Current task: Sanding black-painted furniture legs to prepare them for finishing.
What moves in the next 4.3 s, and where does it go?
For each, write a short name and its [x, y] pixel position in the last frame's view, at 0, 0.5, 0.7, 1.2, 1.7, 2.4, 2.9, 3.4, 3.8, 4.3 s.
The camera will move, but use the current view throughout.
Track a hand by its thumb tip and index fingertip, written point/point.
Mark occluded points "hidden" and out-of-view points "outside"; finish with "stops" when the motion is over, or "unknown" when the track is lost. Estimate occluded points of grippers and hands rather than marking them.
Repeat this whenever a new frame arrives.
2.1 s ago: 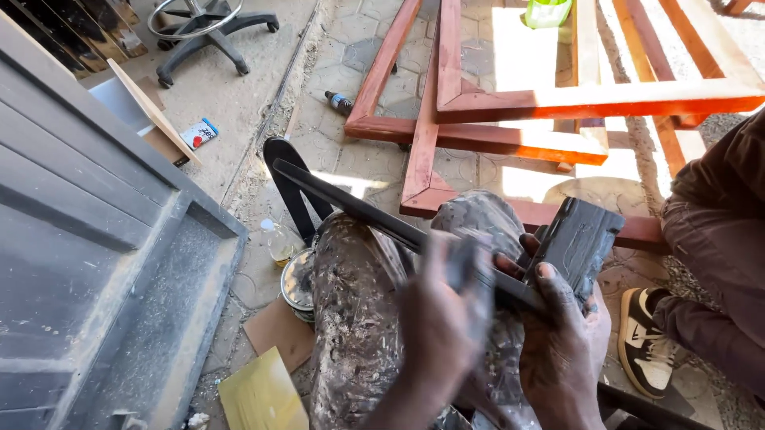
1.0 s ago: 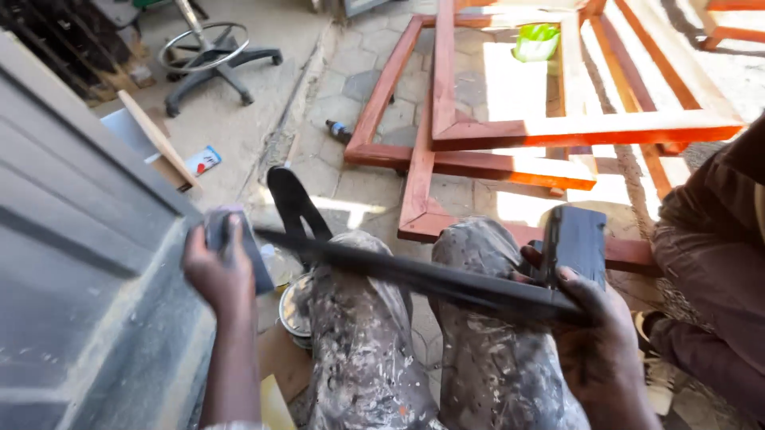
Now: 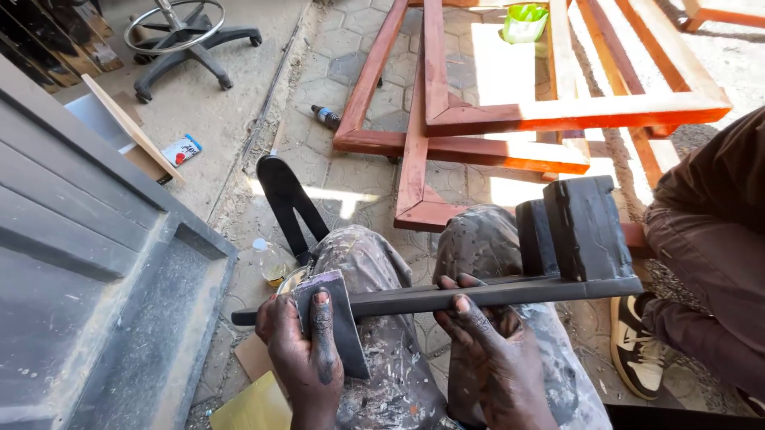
black forked furniture leg: [454, 297] [477, 297] [474, 296] [464, 291] [471, 297] [493, 304] [471, 292] [462, 279] [476, 281] [503, 278]
folded piece of sandpaper: [332, 322] [347, 323] [345, 319] [342, 314] [243, 346] [360, 328] [262, 351] [254, 304] [283, 298] [267, 292]
left hand: [320, 298]/[318, 312] [332, 294]/[331, 299] [332, 294]/[329, 300] [328, 289]/[323, 297] [238, 324]/[225, 319] [347, 301]/[349, 296] [237, 319]/[253, 311] [227, 304]/[251, 282] [273, 284]/[285, 278] [237, 300]/[266, 261]
right hand: [471, 298]/[468, 279] [680, 283]/[628, 257] [682, 280]/[644, 268] [483, 307]/[496, 252] [391, 318]/[408, 307] [400, 316]/[407, 302] [392, 305]/[404, 292] [304, 298]/[306, 299] [310, 290]/[314, 298] [329, 283]/[334, 287]

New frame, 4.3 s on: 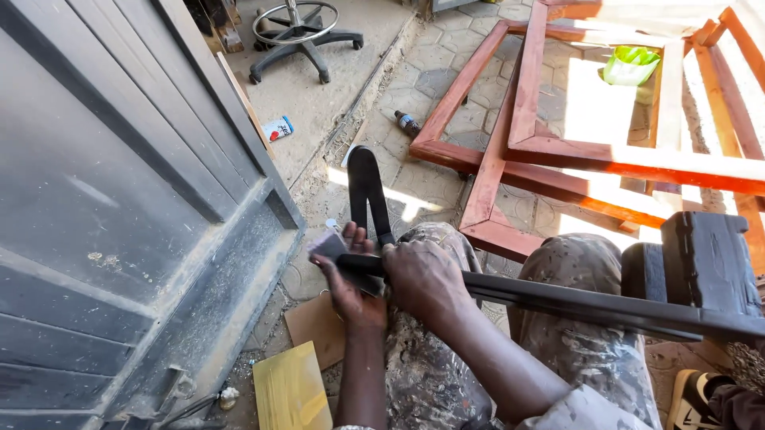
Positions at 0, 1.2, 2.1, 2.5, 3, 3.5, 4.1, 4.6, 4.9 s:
black forked furniture leg: [568, 299] [555, 267] [542, 263] [542, 288] [540, 288] [497, 282] [492, 280] [501, 292] [517, 284]
folded piece of sandpaper: [341, 258] [355, 240] [402, 261] [450, 271] [509, 269] [477, 270] [455, 273] [414, 281] [454, 305]
left hand: [316, 258]/[345, 232] [342, 232]/[357, 234] [405, 276]/[403, 249] [468, 291]/[455, 245] [505, 281]/[520, 255] [473, 280]/[478, 267] [454, 286]/[461, 269] [440, 283]/[431, 270] [449, 308]/[452, 277]
right hand: [398, 263]/[400, 269] [384, 258]/[403, 237] [529, 309]/[547, 254] [566, 260]/[575, 275] [561, 239]/[618, 221] [516, 238]/[552, 215] [518, 237]/[553, 214] [531, 240]/[568, 216] [554, 259]/[582, 229]

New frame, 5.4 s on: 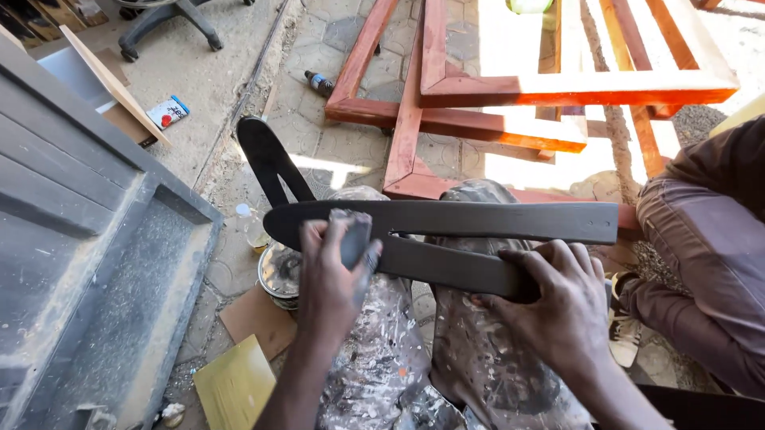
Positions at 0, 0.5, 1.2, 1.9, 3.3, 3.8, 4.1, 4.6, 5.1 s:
black forked furniture leg: [442, 241] [454, 249] [443, 245] [411, 239] [414, 241] [393, 252] [395, 250] [404, 241] [403, 244]
folded piece of sandpaper: [351, 236] [411, 275] [421, 268] [388, 255] [532, 263] [551, 263] [428, 260] [411, 266] [534, 268]
left hand: [377, 241]/[353, 224] [430, 315]/[416, 256] [443, 290]/[440, 255] [397, 271]/[389, 233] [531, 266]/[559, 257] [536, 261]/[567, 251] [398, 270]/[439, 254] [442, 307]/[452, 256] [575, 351]/[572, 264]
right hand: [482, 298]/[502, 250] [482, 307]/[524, 282] [468, 309]/[522, 284] [445, 294]/[484, 265] [622, 268]/[572, 242] [596, 258]/[552, 232] [593, 247]/[540, 226] [559, 240]/[556, 228] [603, 249]/[557, 228]

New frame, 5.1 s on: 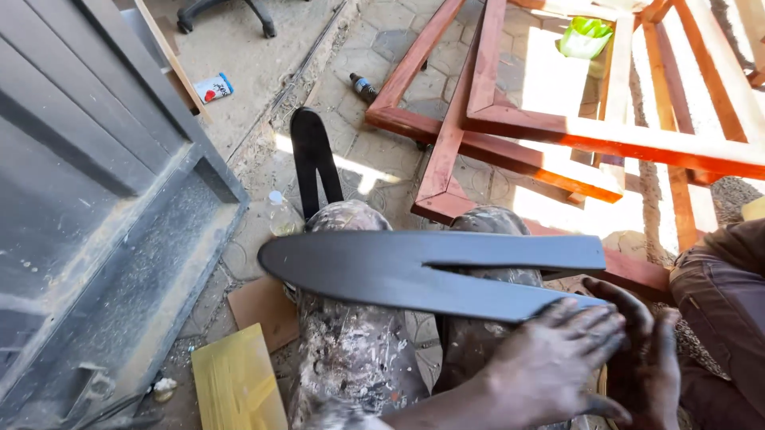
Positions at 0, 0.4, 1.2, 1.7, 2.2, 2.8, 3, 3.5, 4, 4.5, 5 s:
black forked furniture leg: [436, 269] [444, 267] [467, 275] [462, 274] [464, 266] [452, 267] [443, 268] [451, 266] [463, 267] [473, 269] [488, 275]
folded piece of sandpaper: [580, 320] [354, 256] [350, 255] [371, 258] [360, 248] [347, 253] [368, 251] [337, 256] [310, 249] [315, 241] [325, 243]
left hand: [618, 417]/[621, 324] [354, 297]/[347, 240] [378, 298]/[359, 237] [400, 279]/[374, 228] [405, 268]/[388, 219] [392, 261]/[398, 233] [414, 272]/[420, 238] [377, 294]/[362, 238] [358, 275]/[325, 222] [375, 264]/[334, 215] [342, 236]/[337, 213]
right hand: [655, 314]/[600, 282] [556, 301]/[591, 266] [432, 253]/[444, 202] [425, 224]/[446, 211] [446, 204]/[448, 196] [433, 204]/[434, 194] [448, 201]/[436, 191] [433, 209]/[428, 205] [440, 210]/[438, 213] [441, 214]/[442, 222] [405, 268]/[404, 226]

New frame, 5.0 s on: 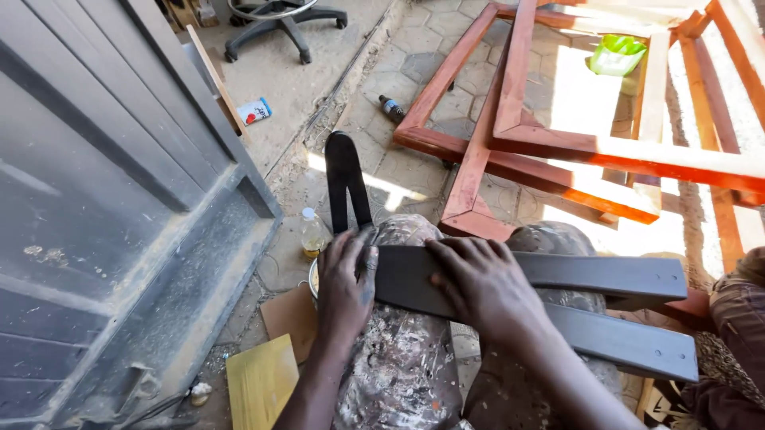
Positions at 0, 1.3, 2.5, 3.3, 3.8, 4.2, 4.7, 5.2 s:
black forked furniture leg: [514, 293] [501, 282] [520, 290] [523, 288] [527, 286] [517, 285] [518, 282] [511, 283]
folded piece of sandpaper: [359, 257] [344, 226] [351, 222] [366, 216] [346, 230] [339, 229] [347, 238] [331, 242]
left hand: [374, 251]/[370, 229] [342, 233]/[346, 227] [354, 228]/[361, 230] [368, 221]/[369, 216] [354, 236]/[356, 238] [344, 238]/[347, 233] [349, 249]/[348, 232] [324, 246]/[339, 241]
right hand: [433, 283]/[433, 243] [364, 294]/[370, 230] [369, 279]/[386, 223] [382, 285]/[399, 222] [381, 288]/[397, 223] [375, 289]/[388, 221] [375, 289]/[386, 220] [364, 297]/[387, 214]

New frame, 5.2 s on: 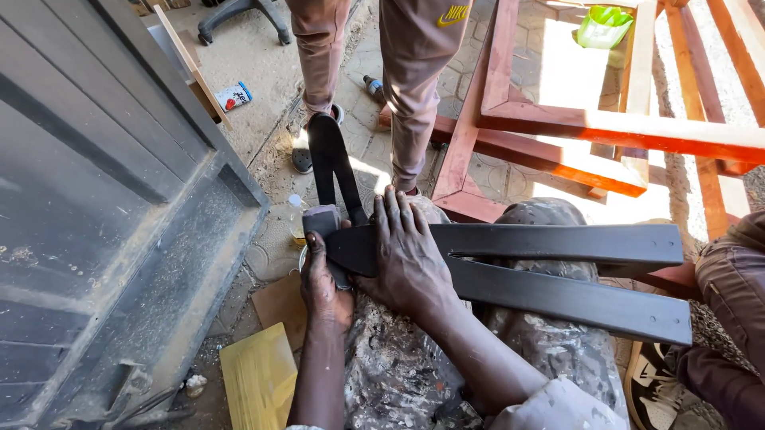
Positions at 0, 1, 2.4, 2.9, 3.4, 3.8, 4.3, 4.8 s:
black forked furniture leg: [508, 265] [511, 263] [459, 272] [426, 281] [428, 281] [460, 274] [493, 276] [497, 277]
folded piece of sandpaper: [323, 232] [331, 223] [412, 245] [546, 247] [555, 244] [336, 266] [325, 264] [391, 261]
left hand: [316, 236]/[331, 230] [331, 239]/[334, 235] [436, 292]/[426, 229] [567, 302]/[567, 233] [604, 302]/[601, 230] [359, 315]/[343, 251] [360, 306]/[338, 244] [419, 310]/[386, 248]
right hand: [359, 286]/[379, 200] [371, 233]/[380, 200] [626, 238]/[613, 212] [601, 277]/[583, 239] [645, 224]/[569, 210] [546, 259]/[582, 205] [432, 273]/[447, 221] [467, 239]/[466, 240]

